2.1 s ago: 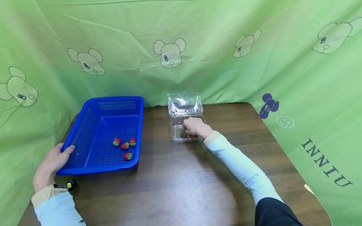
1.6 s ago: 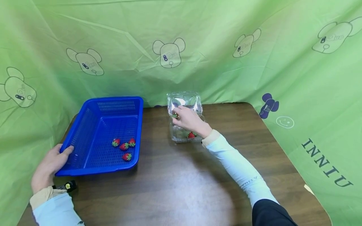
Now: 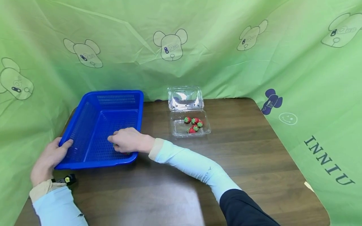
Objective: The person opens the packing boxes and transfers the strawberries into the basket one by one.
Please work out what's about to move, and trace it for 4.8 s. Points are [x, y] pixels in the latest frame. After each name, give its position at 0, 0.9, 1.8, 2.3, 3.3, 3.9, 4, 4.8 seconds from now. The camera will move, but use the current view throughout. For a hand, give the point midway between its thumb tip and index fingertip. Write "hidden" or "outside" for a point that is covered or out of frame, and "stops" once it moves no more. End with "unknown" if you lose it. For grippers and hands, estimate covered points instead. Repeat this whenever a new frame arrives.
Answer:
red strawberry: [187, 120] [187, 120] [187, 120] hidden hidden [183, 116] [179, 113] [139, 108]
right hand: [116, 146] [112, 148] [152, 124] [180, 122] [190, 121] [186, 117] [183, 115] [139, 110]

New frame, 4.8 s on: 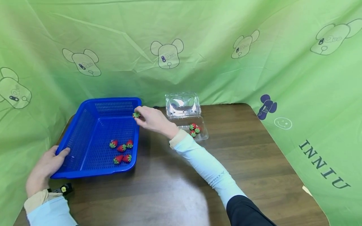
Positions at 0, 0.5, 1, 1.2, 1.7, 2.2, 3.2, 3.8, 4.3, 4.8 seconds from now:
red strawberry: [137, 115] [118, 126] hidden hidden hidden hidden [132, 131] stops
red strawberry: [191, 134] [191, 134] [191, 134] [191, 134] [191, 134] [191, 134] [191, 134] [187, 136] [180, 125] [162, 119]
right hand: [137, 116] [119, 127] [121, 135] [122, 138] [120, 135] [120, 131] [178, 122] [189, 137] [182, 129] [163, 121]

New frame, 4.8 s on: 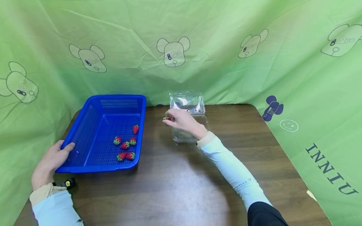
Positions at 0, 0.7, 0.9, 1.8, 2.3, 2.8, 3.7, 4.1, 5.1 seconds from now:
red strawberry: [167, 118] [135, 117] [131, 120] [131, 134] stops
red strawberry: [197, 126] [197, 126] [197, 126] [197, 126] [197, 126] hidden hidden hidden [175, 113]
right hand: [168, 120] [135, 118] [131, 122] [132, 128] [140, 116] [161, 113] [198, 126] [199, 127] [177, 115]

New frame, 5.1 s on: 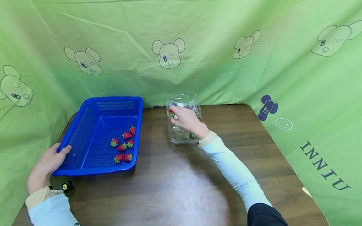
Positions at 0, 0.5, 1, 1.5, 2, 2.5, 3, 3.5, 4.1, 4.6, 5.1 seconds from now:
red strawberry: [171, 114] [141, 119] [117, 127] hidden hidden hidden [121, 140] stops
red strawberry: [193, 136] [193, 136] [193, 136] [193, 136] [193, 136] [193, 136] [193, 136] [193, 136] hidden hidden [177, 118]
right hand: [174, 116] [142, 120] [118, 129] [117, 140] [118, 141] [123, 133] [148, 121] [177, 123] [193, 134] [195, 135] [178, 122]

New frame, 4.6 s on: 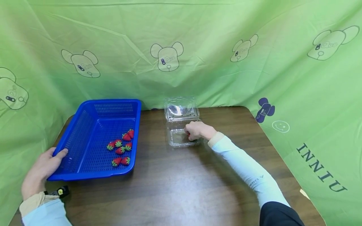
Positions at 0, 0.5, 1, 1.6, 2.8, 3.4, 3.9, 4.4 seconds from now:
red strawberry: hidden [176, 122] [152, 127] [120, 142] [125, 155] stops
right hand: [194, 138] [177, 125] [152, 128] [119, 143] [117, 147] [144, 130] [177, 125] [194, 132]

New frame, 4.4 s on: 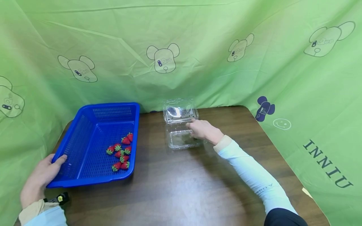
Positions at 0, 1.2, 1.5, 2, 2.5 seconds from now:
red strawberry: hidden hidden [183, 120] [158, 124] hidden
right hand: [193, 133] [195, 131] [186, 126] [159, 126] unknown

